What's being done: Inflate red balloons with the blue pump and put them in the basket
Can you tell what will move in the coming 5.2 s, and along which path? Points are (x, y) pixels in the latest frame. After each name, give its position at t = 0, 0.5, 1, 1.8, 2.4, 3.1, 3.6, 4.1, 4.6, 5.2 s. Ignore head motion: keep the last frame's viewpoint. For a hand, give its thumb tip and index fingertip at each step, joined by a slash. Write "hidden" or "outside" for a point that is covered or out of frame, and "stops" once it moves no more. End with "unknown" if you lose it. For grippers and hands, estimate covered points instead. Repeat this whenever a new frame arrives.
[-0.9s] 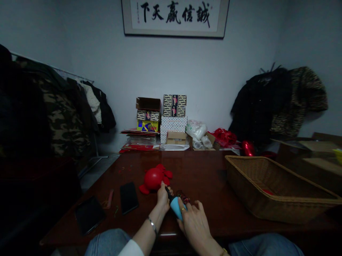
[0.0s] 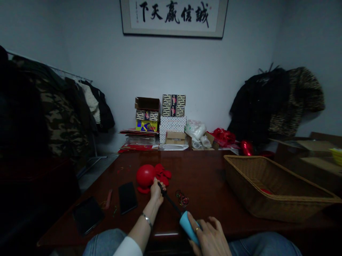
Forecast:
red balloon: (146, 176) (153, 177) (152, 177) (147, 174) (153, 177) (147, 175) (152, 175) (152, 176) (148, 175) (148, 174)
blue hand pump: (186, 221) (176, 206) (175, 206) (181, 213) (176, 203) (187, 221) (180, 209) (175, 205) (183, 217) (185, 217)
left hand: (156, 176)/(159, 182) (162, 179)/(165, 186) (161, 178)/(164, 185) (157, 176)/(159, 180) (163, 177)/(166, 184) (157, 175)/(160, 181) (161, 177)/(164, 183) (162, 177)/(165, 184) (158, 174)/(161, 181) (159, 175)/(161, 181)
right hand: (194, 237)/(188, 214) (182, 219)/(178, 199) (181, 221)/(177, 201) (188, 228)/(182, 206) (181, 217)/(178, 197) (199, 241)/(190, 215) (187, 223)/(181, 202) (181, 218)/(177, 198) (192, 233)/(185, 210) (194, 233)/(186, 210)

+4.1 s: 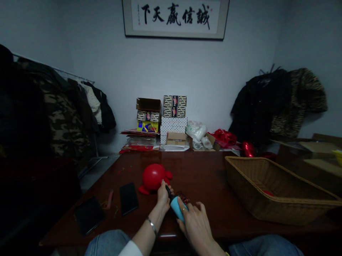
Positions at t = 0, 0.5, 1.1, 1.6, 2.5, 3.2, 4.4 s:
red balloon: (154, 177) (149, 175) (149, 175) (152, 176) (148, 174) (152, 174) (147, 173)
blue hand pump: (176, 206) (184, 218) (186, 218) (177, 204) (189, 227) (175, 202) (187, 216)
left hand: (164, 178)/(167, 185) (159, 175)/(162, 182) (160, 175)/(163, 181) (164, 177)/(166, 184) (157, 174)/(160, 180) (162, 176)/(165, 182) (157, 174)/(160, 180)
right hand: (183, 219)/(179, 199) (193, 235)/(187, 211) (195, 234)/(188, 211) (182, 216)/(178, 197) (197, 247)/(190, 222) (179, 213)/(177, 194) (196, 234)/(188, 210)

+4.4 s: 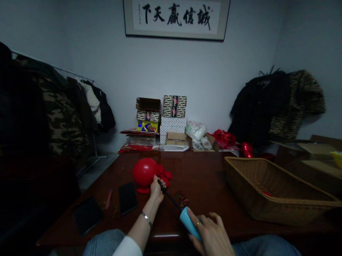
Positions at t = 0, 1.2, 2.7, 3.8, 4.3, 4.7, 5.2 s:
blue hand pump: (186, 217) (184, 216) (176, 206) (183, 213) (175, 201) (178, 209) (187, 221)
right hand: (195, 234)/(187, 210) (193, 234)/(186, 209) (182, 220)/(179, 200) (191, 228)/(184, 205) (180, 213)/(176, 194) (186, 224)/(181, 202) (198, 239)/(190, 215)

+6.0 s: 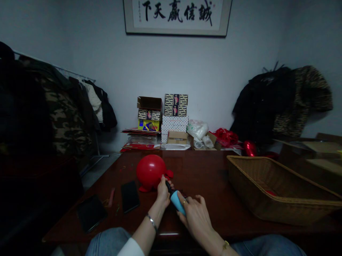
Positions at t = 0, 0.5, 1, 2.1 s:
blue hand pump: (177, 200) (179, 203) (188, 216) (177, 203)
right hand: (182, 212)/(179, 193) (185, 217)/(181, 196) (197, 234)/(191, 210) (183, 215)/(179, 195)

